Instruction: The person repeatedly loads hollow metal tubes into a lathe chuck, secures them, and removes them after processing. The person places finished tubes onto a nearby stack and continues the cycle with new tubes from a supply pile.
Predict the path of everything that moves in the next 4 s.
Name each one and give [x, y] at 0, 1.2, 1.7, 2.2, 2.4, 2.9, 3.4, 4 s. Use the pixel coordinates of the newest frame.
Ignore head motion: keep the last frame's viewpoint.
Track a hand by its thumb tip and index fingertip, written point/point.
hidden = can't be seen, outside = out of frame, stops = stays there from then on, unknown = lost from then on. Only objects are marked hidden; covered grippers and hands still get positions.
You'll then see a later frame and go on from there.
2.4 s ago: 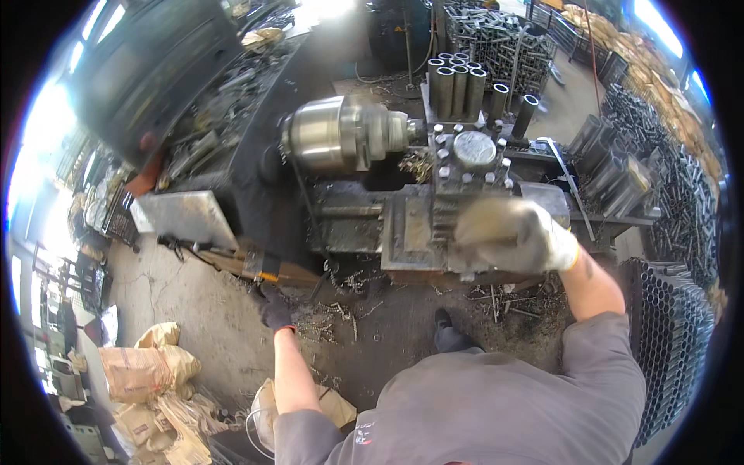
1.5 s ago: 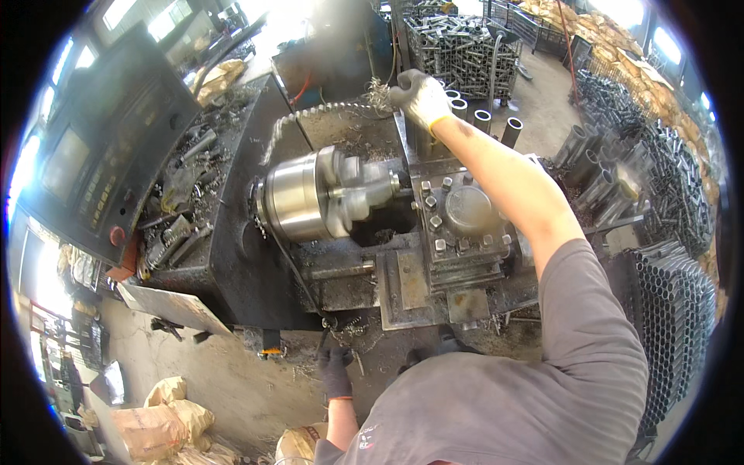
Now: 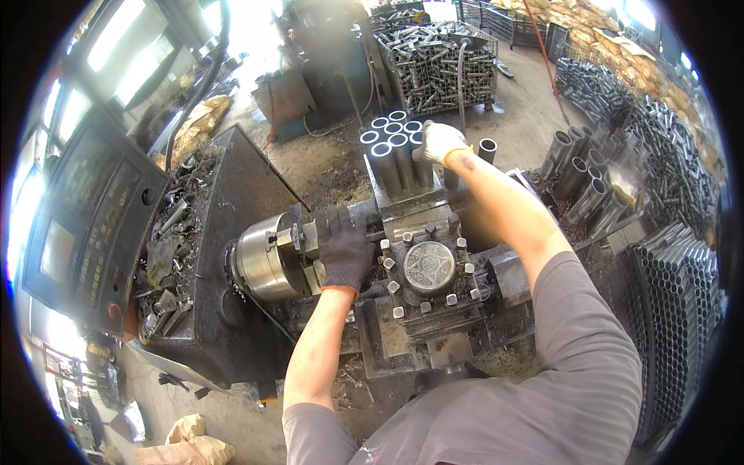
hollow steel tube: hidden hidden hidden hidden [437, 194] [528, 209] [453, 399] outside
hollow steel tube: [423, 162] [385, 227] [380, 231] [359, 236] [359, 236] [359, 236] [359, 236] hidden
left hand: [369, 239]/[358, 216] [338, 347]/[331, 346] [259, 415]/[275, 416] [259, 408]/[272, 410] [259, 405]/[267, 404] [138, 274]/[114, 264] [429, 415]/[403, 378] outside
right hand: [415, 155]/[428, 138] [422, 229]/[423, 214] [407, 243]/[408, 226] [441, 218]/[439, 214] [444, 207]/[451, 194] [535, 210]/[534, 179] [451, 414]/[443, 410] outside

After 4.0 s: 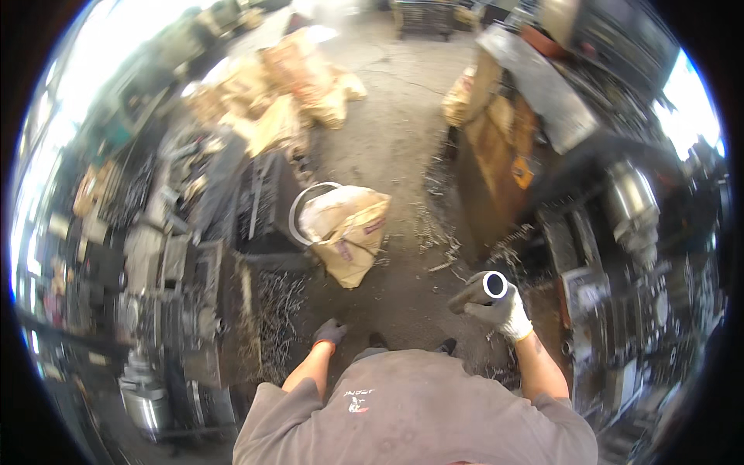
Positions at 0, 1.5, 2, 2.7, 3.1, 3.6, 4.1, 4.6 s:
hollow steel tube: [479, 292] [186, 320] [186, 320] [186, 320] [186, 320] [186, 320] [186, 320] [185, 328]
left hand: [347, 328]/[338, 326] outside [308, 438]/[309, 441] [314, 415]/[312, 415] [159, 358]/[140, 356] [148, 363]/[145, 362] [155, 372]/[142, 358] [191, 388]/[176, 388]
right hand: [466, 308]/[472, 285] [136, 323]/[124, 323] [156, 345]/[155, 344] [159, 341]/[156, 339] [155, 315]/[153, 322] [241, 215]/[246, 211] [288, 207]/[292, 200] [186, 333]/[174, 330]

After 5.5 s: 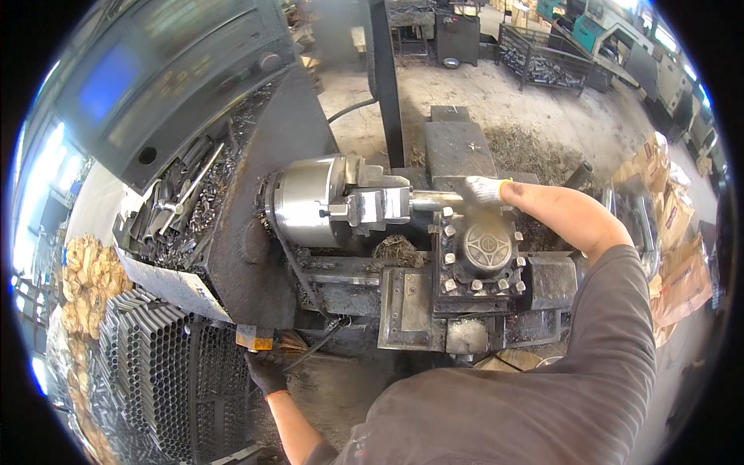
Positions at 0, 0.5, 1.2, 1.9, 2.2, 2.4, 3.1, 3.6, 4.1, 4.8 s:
hollow steel tube: [434, 201] [412, 201] [414, 202] hidden hidden hidden hidden hidden hidden hidden
hollow steel tube: hidden hidden hidden hidden hidden hidden [130, 389] [124, 381] outside outside
hollow steel tube: hidden hidden hidden hidden hidden hidden [124, 392] [128, 388] outside outside
left hand: [246, 351]/[257, 346] [262, 350]/[264, 346] [246, 126]/[220, 93] [340, 393]/[335, 394] outside outside outside outside outside outside
right hand: [462, 210]/[454, 198] [422, 196]/[406, 173] [539, 297]/[525, 276] [409, 374]/[385, 367] [311, 424]/[301, 417] [284, 441]/[278, 433] [139, 403]/[125, 384] [135, 391]/[132, 380] [209, 462]/outside outside

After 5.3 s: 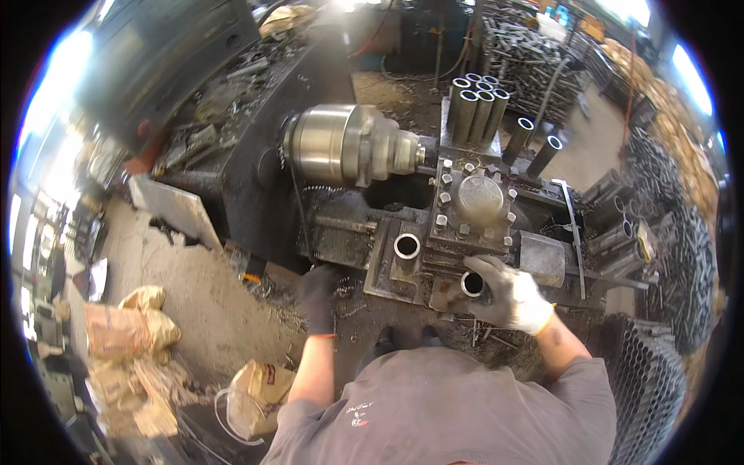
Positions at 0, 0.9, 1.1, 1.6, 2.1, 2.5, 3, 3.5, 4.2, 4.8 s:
hollow steel tube: [420, 153] [420, 153] [420, 153] [420, 153] [439, 167] [500, 173] hidden hidden hidden hidden
hollow steel tube: [406, 256] [406, 256] [406, 256] [406, 256] [406, 256] [406, 256] [409, 191] [445, 160] [445, 162] [421, 153]
left hand: [329, 273]/[326, 266] [352, 239]/[336, 223] [355, 197]/[342, 183] [405, 228]/[407, 207] [428, 154]/[424, 139] [403, 206]/[394, 175] [426, 221]/[410, 210] [327, 262]/[328, 260] [230, 291]/[245, 299] [234, 285]/[245, 292]
right hand: [469, 305]/[473, 265] [476, 152]/[468, 146] [490, 160]/[485, 154] [438, 168]/[440, 161] [454, 172]/[441, 170] [503, 193]/[500, 177] [440, 165]/[408, 146] [472, 175]/[478, 169] [471, 179]/[473, 172] [462, 177]/[450, 164]

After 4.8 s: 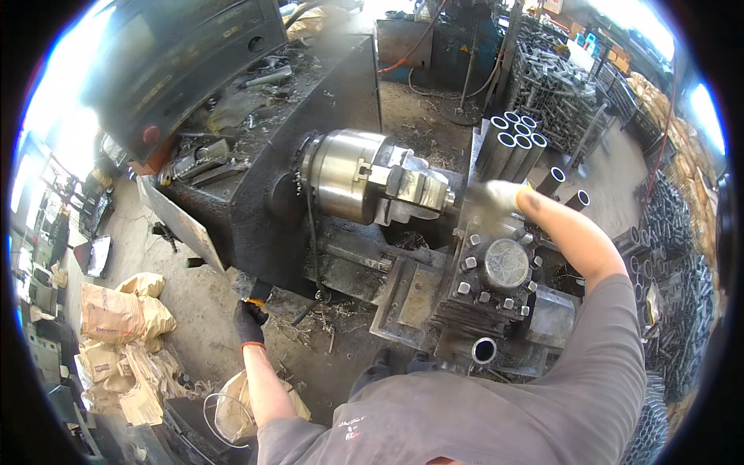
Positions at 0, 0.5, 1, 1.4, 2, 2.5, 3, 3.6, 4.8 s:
hollow steel tube: hidden [582, 208] [508, 410] [398, 417] outside outside outside stops
left hand: [236, 297]/[246, 306] [200, 148]/[183, 128] [330, 252]/[323, 195] [357, 391]/[349, 386] outside outside outside outside outside
right hand: [484, 221]/[474, 205] [580, 207]/[582, 200] [487, 406]/[513, 374] [394, 424]/[385, 414] outside/[285, 455] outside outside unknown

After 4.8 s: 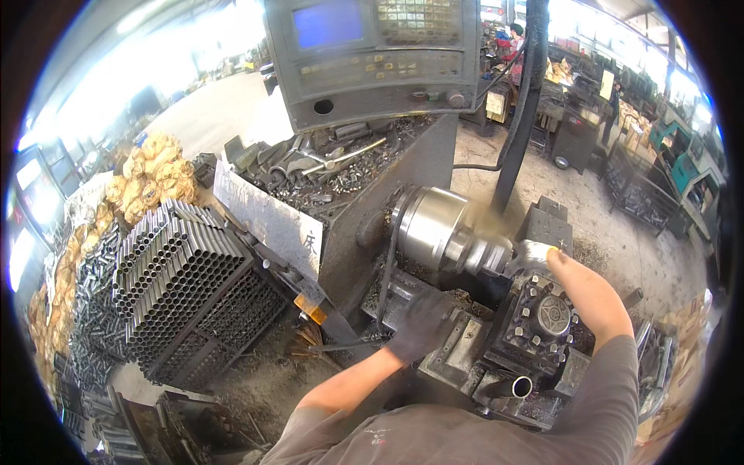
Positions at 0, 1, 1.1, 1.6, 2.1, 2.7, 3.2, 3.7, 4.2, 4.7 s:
hollow steel tube: [511, 262] [621, 387] [573, 453] hidden hidden hidden hidden hidden hidden hidden
hollow steel tube: [507, 388] [507, 388] [507, 388] [507, 388] [518, 349] [516, 273] [509, 251] [512, 257] [512, 257] hidden
left hand: [450, 320]/[451, 298] [491, 250]/[498, 239] [485, 239]/[494, 235] [489, 275]/[511, 252] [444, 246]/[452, 200] [357, 309]/[365, 314] [292, 313]/[300, 319] [364, 250]/[355, 228] [436, 150]/[426, 115] outside
right hand: [513, 275]/[512, 267] [593, 409]/[599, 402] [558, 456]/[553, 460] [549, 464]/[559, 458] [548, 362]/[547, 341] [536, 292]/[535, 285] [509, 265]/[512, 233] [571, 367]/[575, 342] [553, 383]/[553, 367] [343, 399]/[333, 390]

